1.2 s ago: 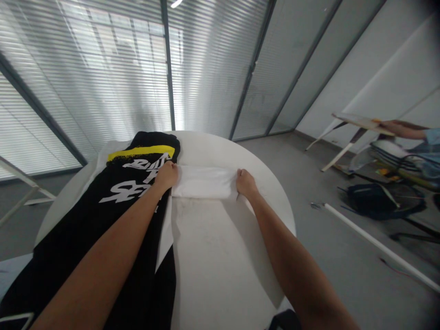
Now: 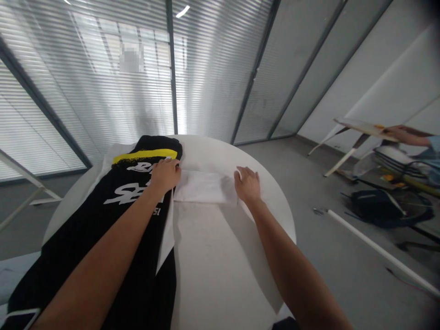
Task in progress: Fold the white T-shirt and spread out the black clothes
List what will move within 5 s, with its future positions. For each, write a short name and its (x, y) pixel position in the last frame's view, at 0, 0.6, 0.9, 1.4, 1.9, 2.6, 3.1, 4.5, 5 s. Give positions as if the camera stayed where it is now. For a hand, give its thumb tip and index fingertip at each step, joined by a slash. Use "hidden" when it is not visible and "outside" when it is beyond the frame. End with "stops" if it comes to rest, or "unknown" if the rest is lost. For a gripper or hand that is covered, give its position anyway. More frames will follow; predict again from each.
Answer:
white T-shirt: (206, 187) (207, 187) (240, 187) (266, 185) (265, 185) (268, 187) stops
black T-shirt with white and yellow print: (120, 222) (120, 222) (120, 222) (120, 222) (120, 222) (120, 222) (120, 222) (120, 227) (120, 232)
left hand: (177, 167)/(179, 162) (158, 169)/(155, 167) (157, 169)/(154, 168) (156, 170)/(154, 167) (154, 169)/(153, 168) (160, 191)/(159, 179) (139, 192)/(135, 183) (122, 217)/(115, 210) (189, 196)/(190, 183)
right hand: (237, 173)/(236, 168) (192, 185)/(190, 174) (225, 178)/(227, 169) (251, 171)/(257, 167) (247, 167)/(244, 163) (210, 193)/(209, 179) (207, 196)/(207, 184) (215, 197)/(211, 189) (217, 197)/(209, 194)

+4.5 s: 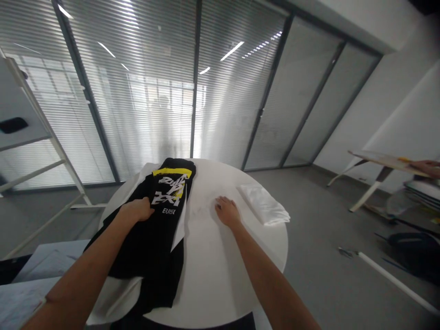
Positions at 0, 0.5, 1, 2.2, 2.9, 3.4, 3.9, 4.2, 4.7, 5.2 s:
black T-shirt with white and yellow print: (148, 220) (153, 217) (162, 222) (171, 221) (182, 232) (183, 232) (182, 230) (185, 229) stops
left hand: (153, 209)/(149, 204) (199, 196)/(201, 189) (231, 210)/(228, 191) (209, 247)/(207, 250) (183, 217)/(184, 210) (178, 208)/(178, 210) (178, 208)/(178, 211) (178, 208)/(177, 211) (180, 211)/(180, 214) (183, 216)/(182, 220)
right hand: (219, 205)/(216, 200) (219, 203)/(214, 202) (227, 194)/(217, 205) (246, 204)/(242, 204) (223, 212)/(225, 207) (231, 216)/(219, 212) unknown

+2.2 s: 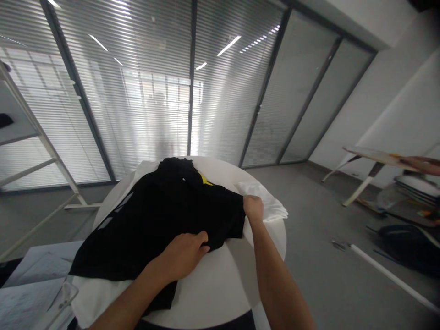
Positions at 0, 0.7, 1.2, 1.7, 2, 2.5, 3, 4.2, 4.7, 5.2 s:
black T-shirt with white and yellow print: (168, 220) (179, 230) (181, 231) (180, 229) (182, 227) (182, 227) (183, 229) (185, 242) (183, 243) (181, 239)
left hand: (208, 247)/(205, 249) (180, 216)/(181, 208) (175, 207)/(174, 209) (175, 207)/(175, 210) (175, 207)/(174, 209) (177, 210)/(177, 213) (180, 214)/(179, 220) (183, 215)/(178, 218) (176, 205)/(173, 201) (139, 189)/(138, 189)
right hand: (244, 201)/(240, 201) (221, 210)/(222, 205) (229, 214)/(217, 210) unknown

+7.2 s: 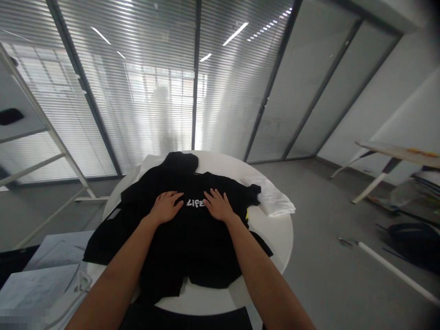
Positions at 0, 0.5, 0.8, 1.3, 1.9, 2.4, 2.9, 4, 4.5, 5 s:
left hand: (183, 201)/(184, 193) (178, 198)/(180, 194) (166, 195)/(167, 187) (170, 198)/(173, 194) (160, 195)/(160, 195) (140, 185)/(134, 187) (130, 182)/(126, 184) (173, 186)/(173, 181) (173, 191)/(173, 183) (183, 196)/(182, 188)

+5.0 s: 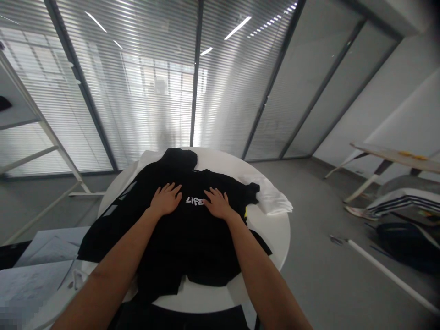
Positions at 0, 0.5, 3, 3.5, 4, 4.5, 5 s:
right hand: (204, 199)/(204, 190) (230, 195)/(234, 190) (247, 193)/(243, 186) (238, 192)/(234, 176) (216, 198)/(212, 185) (215, 194)/(216, 191) (218, 191)/(216, 193)

